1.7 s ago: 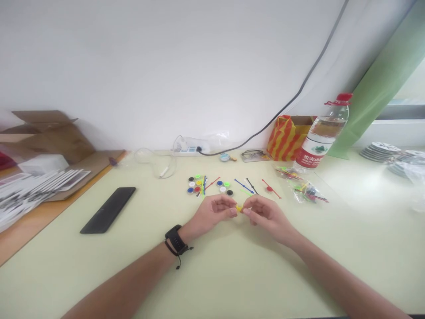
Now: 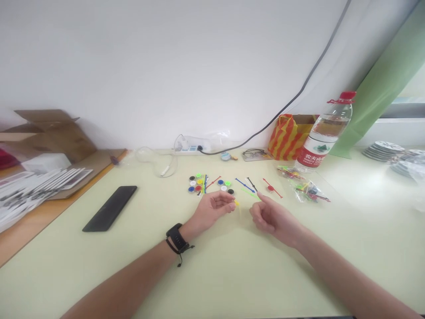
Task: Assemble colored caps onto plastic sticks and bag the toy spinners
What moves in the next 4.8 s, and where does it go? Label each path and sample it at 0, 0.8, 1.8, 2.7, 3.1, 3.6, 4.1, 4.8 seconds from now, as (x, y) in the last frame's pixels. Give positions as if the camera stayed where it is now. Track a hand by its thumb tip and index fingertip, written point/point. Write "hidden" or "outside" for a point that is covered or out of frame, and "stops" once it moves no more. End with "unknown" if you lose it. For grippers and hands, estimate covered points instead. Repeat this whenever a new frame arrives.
yellow toy spinner: (237, 204) (238, 206) (236, 205) (237, 203) (240, 211) (262, 186) (269, 185) (275, 190)
left hand: (236, 207)/(235, 202) (237, 209)/(236, 202) (236, 207)/(235, 201) (235, 206)/(235, 201) (241, 221)/(236, 213) (241, 214)/(235, 214) (241, 214)/(235, 215) (234, 215)/(236, 197)
right hand: (255, 196)/(262, 223) (251, 205)/(244, 195) (252, 200)/(245, 198) (254, 196)/(247, 211) (242, 216)/(245, 220) (270, 185)/(266, 186) (270, 193)/(269, 192) (272, 193)/(273, 190)

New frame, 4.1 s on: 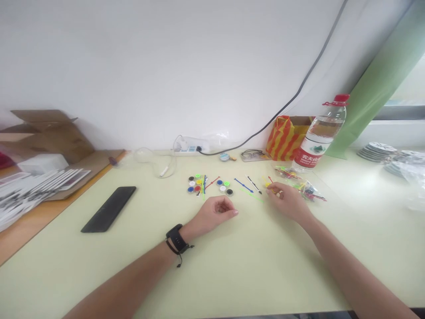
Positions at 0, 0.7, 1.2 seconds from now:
yellow toy spinner: (268, 185) (274, 190) (271, 194)
left hand: (240, 213)/(234, 215) (233, 214)/(236, 196) (234, 218)/(238, 204)

